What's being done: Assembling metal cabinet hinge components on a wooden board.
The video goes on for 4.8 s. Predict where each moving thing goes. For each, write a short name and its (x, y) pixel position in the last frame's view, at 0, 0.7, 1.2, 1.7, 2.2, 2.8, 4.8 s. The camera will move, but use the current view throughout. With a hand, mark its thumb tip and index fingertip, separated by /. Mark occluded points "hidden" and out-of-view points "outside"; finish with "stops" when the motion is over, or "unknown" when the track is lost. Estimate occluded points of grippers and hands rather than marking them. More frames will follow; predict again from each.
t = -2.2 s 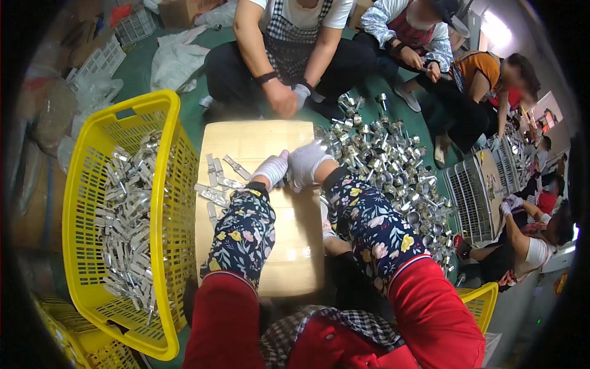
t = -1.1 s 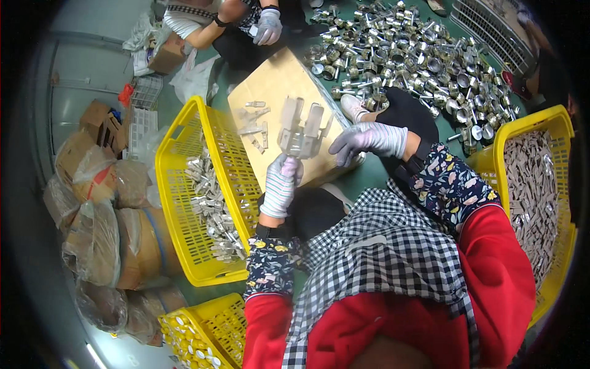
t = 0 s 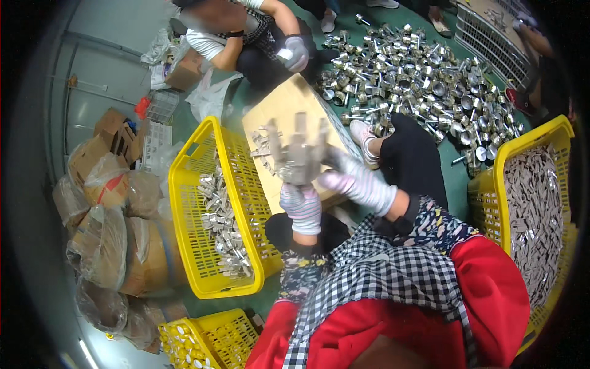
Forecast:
metal hub ringed with clips: (299, 155) (317, 168) (316, 164) (334, 146) (327, 160) (231, 206) hidden
left hand: (302, 176)/(294, 172) (313, 197)/(306, 162) (304, 198)/(332, 171) (350, 182)/(348, 172) (310, 191)/(341, 185) (250, 224)/(258, 222) (293, 91)/(296, 95)
right hand: (320, 178)/(316, 153) (310, 214)/(301, 173) (319, 191)/(313, 157) (338, 168)/(325, 151) (333, 172)/(324, 167) (328, 170)/(331, 155) (395, 179)/(390, 167)

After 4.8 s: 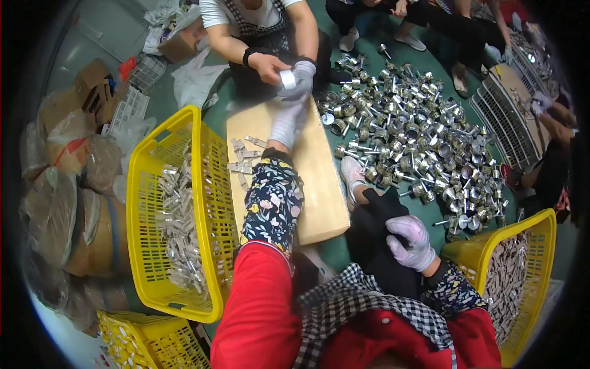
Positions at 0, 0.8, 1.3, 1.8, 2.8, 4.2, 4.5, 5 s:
left hand: (302, 102)/(303, 107) (347, 227)/(348, 229) (364, 243)/(368, 247) (359, 230)/(361, 227) (348, 235)/(349, 231) (340, 226)/(345, 230) stops
right hand: (392, 240)/(392, 229) (293, 195)/(290, 162) (250, 169)/(249, 147) (268, 192)/(264, 174) (282, 185)/(283, 177) (344, 194)/(347, 194) (343, 195)/(345, 194) (345, 197)/(354, 191)

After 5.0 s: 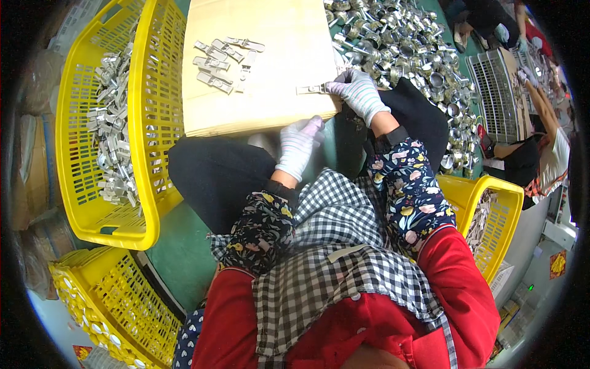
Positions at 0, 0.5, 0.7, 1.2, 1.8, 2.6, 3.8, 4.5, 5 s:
flat metal clip: (243, 74) (243, 74) (243, 74) (243, 74) (243, 74) (243, 74) hidden (317, 40) (307, 58)
left hand: (318, 119)/(320, 123) (322, 118)/(325, 123) (328, 124)/(330, 126) (315, 118)/(325, 119) (314, 118)/(317, 122) (315, 119)/(317, 124) (303, 121)/(316, 114) (313, 120)/(314, 123) (314, 121)/(316, 127)
right hand: (328, 86)/(336, 83) (333, 72)/(344, 62) (284, 63)/(278, 54) (265, 81)/(262, 72) (326, 62)/(327, 61) (323, 67)/(324, 66) (237, 77)/(234, 72) (327, 41)/(326, 40) (315, 55)/(318, 54)

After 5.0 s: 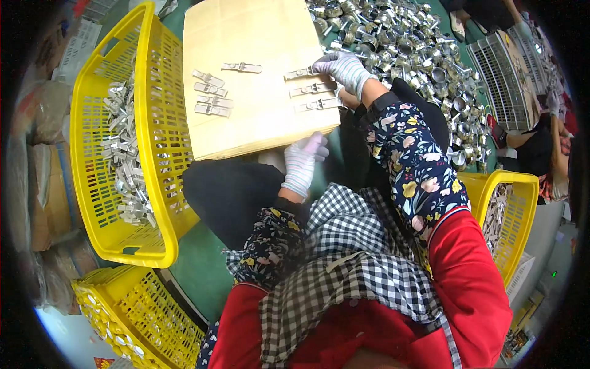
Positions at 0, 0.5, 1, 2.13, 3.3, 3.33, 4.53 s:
flat metal clip: (242, 67) (242, 67) (242, 67) (301, 53) (301, 60) stops
flat metal clip: (215, 101) (215, 101) (215, 101) (215, 101) (215, 101) (215, 101) (258, 94)
flat metal clip: (212, 110) (212, 110) (212, 110) (212, 110) (212, 110) (212, 110) (259, 110)
left hand: (319, 134)/(322, 139) (319, 136)/(321, 138) (320, 134)/(323, 137) (324, 138)/(327, 142) (323, 136)/(327, 140) (324, 136)/(327, 139) (302, 127)/(320, 121)
right hand: (313, 68)/(315, 66) (313, 67)/(317, 66) (318, 68)/(326, 61) (318, 46)/(321, 47) (318, 55)/(331, 48) (318, 55)/(332, 47) (275, 103)/(277, 93)

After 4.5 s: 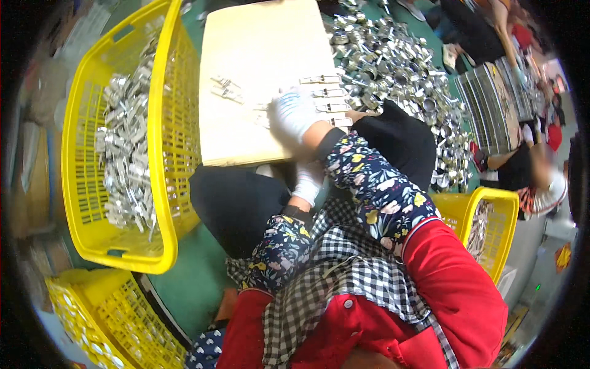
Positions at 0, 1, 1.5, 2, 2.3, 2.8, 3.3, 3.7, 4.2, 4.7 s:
flat metal clip: (269, 108) (298, 76) (311, 62) (307, 69) (308, 70) (308, 69) (315, 68) stops
flat metal clip: (268, 124) (255, 125) (255, 125) (255, 125) (255, 125) (255, 125) (249, 126) (245, 128) (255, 92) (307, 58)
left hand: (302, 145)/(319, 141) (314, 168)/(313, 169) (321, 156)/(323, 161) (319, 158)/(321, 165) (319, 158)/(322, 164) (320, 157)/(323, 164) (307, 151)/(309, 146) (316, 159)/(317, 155) (319, 160)/(323, 162) (321, 162)/(324, 169)
right hand: (281, 119)/(283, 110) (255, 97)/(251, 89) (323, 61)/(323, 59) (317, 66)/(318, 65) (318, 67)/(319, 65) (319, 66)/(329, 62) (248, 119)/(243, 115) (264, 126)/(262, 117) (274, 94)/(272, 83) (319, 55)/(319, 54)

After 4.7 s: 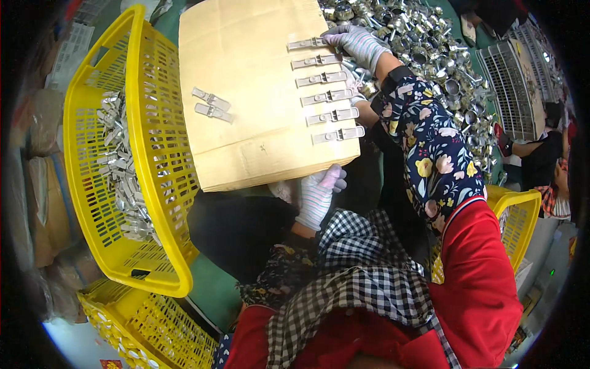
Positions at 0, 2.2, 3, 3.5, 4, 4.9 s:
metal cup with stem: hidden hidden (403, 123) (398, 83) (331, 110) (325, 114)
left hand: (335, 164)/(338, 169) (297, 160)/(302, 168) (306, 155)/(309, 163) (322, 151)/(326, 156) (348, 146)/(351, 151) (339, 125)/(349, 133)
right hand: (323, 37)/(323, 35) (400, 152)/(404, 147) (392, 125)/(410, 117) (402, 113)/(405, 55) (344, 118)/(330, 88) (344, 126)/(322, 98)

